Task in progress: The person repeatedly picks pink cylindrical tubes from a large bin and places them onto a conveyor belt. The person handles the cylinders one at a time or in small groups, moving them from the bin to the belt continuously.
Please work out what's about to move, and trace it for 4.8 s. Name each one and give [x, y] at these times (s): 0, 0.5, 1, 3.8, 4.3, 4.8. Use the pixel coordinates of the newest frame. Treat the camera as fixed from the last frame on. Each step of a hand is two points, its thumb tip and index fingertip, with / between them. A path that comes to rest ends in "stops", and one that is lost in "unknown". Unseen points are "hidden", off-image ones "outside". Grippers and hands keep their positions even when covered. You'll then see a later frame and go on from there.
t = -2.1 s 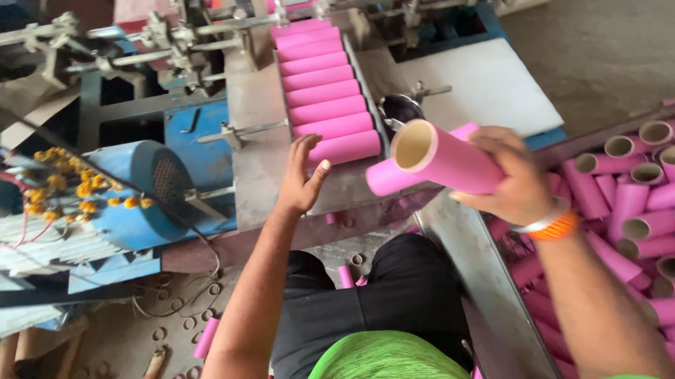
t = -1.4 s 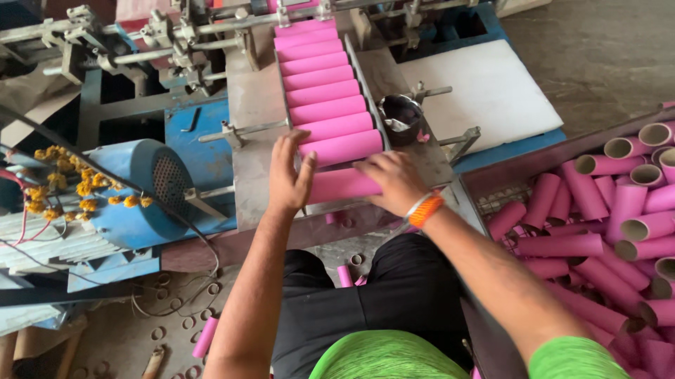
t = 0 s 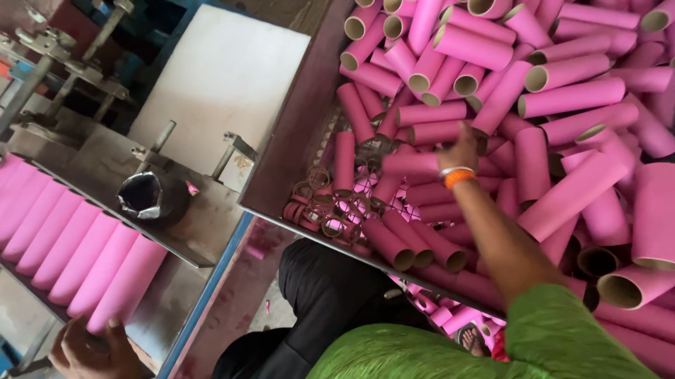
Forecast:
pair of pink tubes: [116, 277] [123, 279] [92, 294] hidden hidden hidden
pair of pink tubes: [424, 149] [386, 177] [167, 277] [113, 282] outside outside
pair of pink tubes: hidden hidden hidden [540, 169] [196, 239] [151, 285]
left hand: [118, 322]/[87, 326] [126, 323]/[94, 328] [124, 320]/[88, 322] [145, 311]/[108, 312] [114, 353]/[54, 338] [178, 326]/[73, 293]
right hand: [443, 146]/[457, 118] [398, 151]/[391, 135] [225, 198]/[211, 174] [503, 152]/[503, 144] [228, 212]/[208, 206] [142, 250]/[153, 247]

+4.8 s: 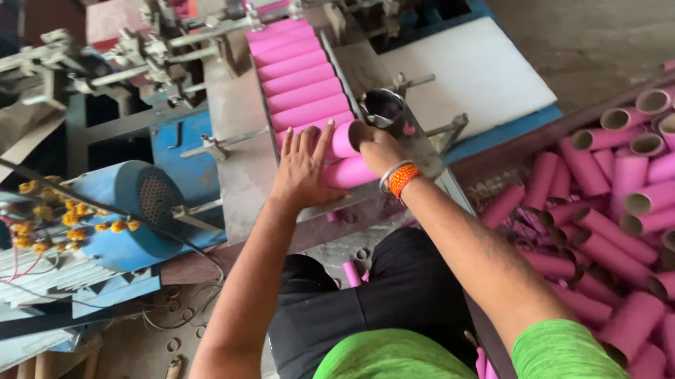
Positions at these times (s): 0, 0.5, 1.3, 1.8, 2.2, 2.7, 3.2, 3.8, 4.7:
pair of pink tubes: [346, 156] [354, 165] [310, 132] [311, 125] [311, 120] [311, 113] [319, 114] [313, 104] hidden
pink cardboard tube: hidden hidden [614, 301] [597, 314] [584, 302] hidden hidden hidden hidden
pair of pink tubes: hidden hidden hidden hidden hidden [543, 263] [577, 244] [343, 149] [325, 127]
left hand: [348, 197]/[329, 118] [351, 193]/[342, 133] [309, 169]/[290, 132] unknown
right hand: [358, 128]/[355, 133] [367, 134]/[361, 128] [626, 290]/[638, 279] [599, 273]/[619, 255] [626, 292]/[631, 287] [592, 254]/[593, 251] [612, 231]/[635, 207] [360, 131]/[364, 112] [491, 236]/[498, 225]

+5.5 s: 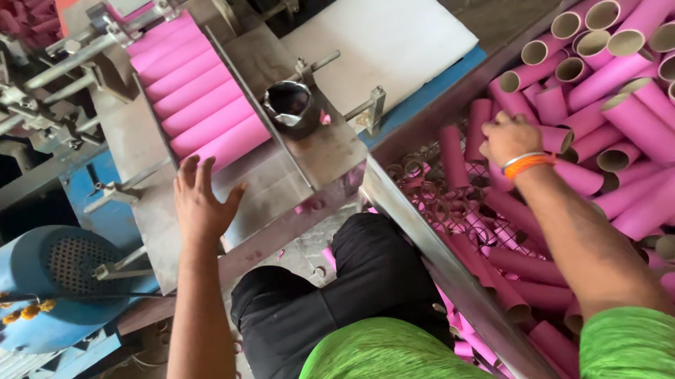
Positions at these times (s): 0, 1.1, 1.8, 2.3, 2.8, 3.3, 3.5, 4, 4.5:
pair of pink tubes: [517, 128] [217, 150] [217, 137] [181, 140] [181, 140] hidden hidden hidden hidden
pair of pink tubes: hidden [534, 140] [501, 140] [330, 150] [238, 166] [216, 155] [219, 155] [211, 129] [207, 134]
pair of pink tubes: hidden hidden hidden hidden hidden hidden hidden [497, 235] [470, 238]
left hand: [242, 188]/[210, 160] [234, 205]/[205, 179] [233, 192]/[208, 170] [231, 203]/[190, 168] [250, 199]/[218, 172] [226, 190]/[194, 172] [225, 190]/[195, 174] [222, 180]/[191, 166] [223, 181]/[195, 162]
right hand: [483, 142]/[486, 135] [544, 158]/[573, 145] [525, 133]/[536, 113] [371, 118]/[373, 95] [328, 129]/[325, 115] [487, 224]/[502, 199] [463, 230]/[466, 193] [459, 228]/[458, 224] [449, 257]/[441, 242]

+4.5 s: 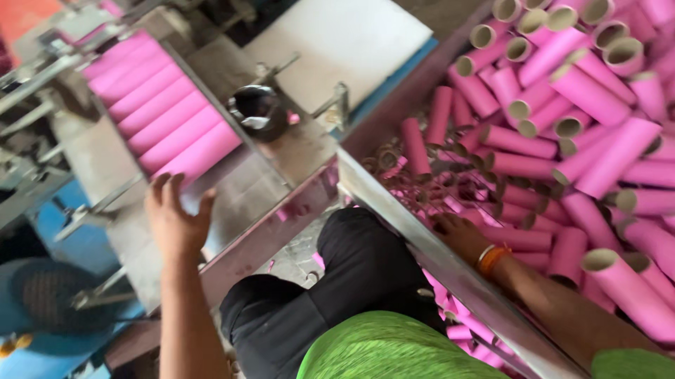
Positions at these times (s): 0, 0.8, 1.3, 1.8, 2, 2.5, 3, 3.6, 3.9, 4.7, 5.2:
pair of pink tubes: [190, 147] [145, 156] hidden hidden hidden hidden hidden hidden hidden hidden hidden
pair of pink tubes: [459, 223] [235, 204] [221, 173] [187, 179] [184, 174] [176, 168] [197, 154] [155, 158] [155, 158] hidden hidden
pair of pink tubes: [606, 156] [606, 156] [606, 156] [606, 156] [628, 139] [632, 141] [500, 121] [189, 216] [196, 192] [194, 166] [187, 151]
pair of pink tubes: hidden hidden hidden hidden hidden hidden hidden hidden hidden [518, 198] [496, 196]
left hand: [211, 193]/[180, 176] [204, 225]/[164, 177] [230, 209]/[205, 170] [192, 200]/[162, 185] [190, 196]/[159, 185] [185, 204]/[157, 194] [215, 195]/[175, 176] [239, 236]/[191, 176] [222, 222]/[198, 178] [201, 205]/[157, 176] [203, 207]/[164, 179]
right hand: [441, 244]/[432, 231] [265, 182]/[249, 169] [418, 141]/[414, 120] [512, 211]/[518, 191] [558, 176]/[569, 150] [558, 172]/[598, 153] [535, 146]/[549, 108] [246, 174]/[203, 175] [300, 147]/[274, 124] [493, 192]/[501, 168] [516, 190]/[520, 173]

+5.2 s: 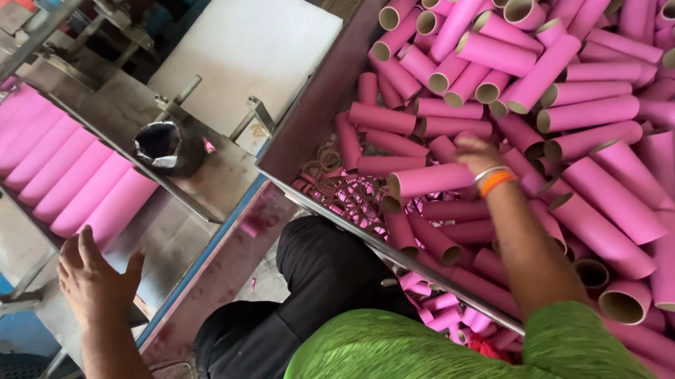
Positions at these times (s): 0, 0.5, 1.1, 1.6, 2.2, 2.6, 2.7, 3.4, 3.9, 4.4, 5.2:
pair of pink tubes: [105, 202] [101, 213] [76, 224] hidden hidden hidden hidden hidden hidden hidden hidden
pair of pink tubes: [438, 171] [378, 125] [149, 242] [129, 231] [114, 218] [110, 216] [98, 207] [53, 245] hidden hidden hidden
pair of pink tubes: hidden hidden hidden [388, 133] [390, 129] [372, 130] [369, 133] [199, 207] [155, 233] [113, 231] [106, 228]
pair of pink tubes: hidden hidden hidden hidden hidden hidden hidden hidden hidden [461, 158] [443, 158]
left hand: [140, 255]/[87, 237] [146, 257]/[86, 243] [172, 277]/[129, 252] [156, 268]/[98, 236] [144, 260]/[90, 235] [146, 262]/[91, 239] [146, 262]/[91, 238] [133, 280]/[73, 255] [164, 274]/[118, 252] [140, 270]/[85, 262] [135, 270]/[84, 260]
right hand: [455, 161]/[455, 143] [410, 100]/[413, 71] [175, 199]/[168, 186] [419, 161]/[420, 151] [422, 135]/[439, 118] [394, 129]/[396, 114] [400, 124]/[401, 114] [205, 175]/[195, 156] [309, 152]/[309, 142] [474, 187]/[475, 156] [460, 175]/[461, 168]

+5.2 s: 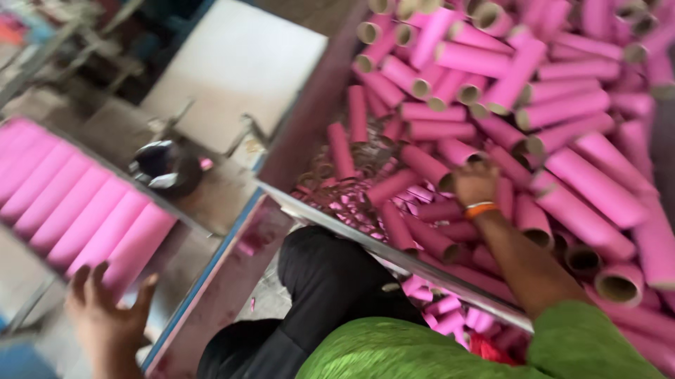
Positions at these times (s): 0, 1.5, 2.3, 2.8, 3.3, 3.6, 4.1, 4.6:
pair of pink tubes: [443, 161] [123, 240] [109, 218] [101, 235] [74, 224] hidden hidden hidden
pair of pink tubes: hidden [415, 172] [405, 178] [343, 114] [160, 242] [156, 224] [113, 261] [123, 239]
left hand: [154, 279]/[106, 271] [150, 281]/[105, 272] [152, 273]/[106, 263] [159, 276]/[103, 267] [185, 279]/[142, 252] [179, 264]/[138, 239] [138, 290]/[78, 281] [140, 277]/[93, 271]
right hand: [460, 176]/[460, 170] [415, 198]/[424, 166] [371, 206]/[373, 203] [378, 98]/[372, 93] [202, 191]/[185, 186] [349, 152]/[344, 142] [472, 186]/[476, 168] [428, 186]/[430, 171]

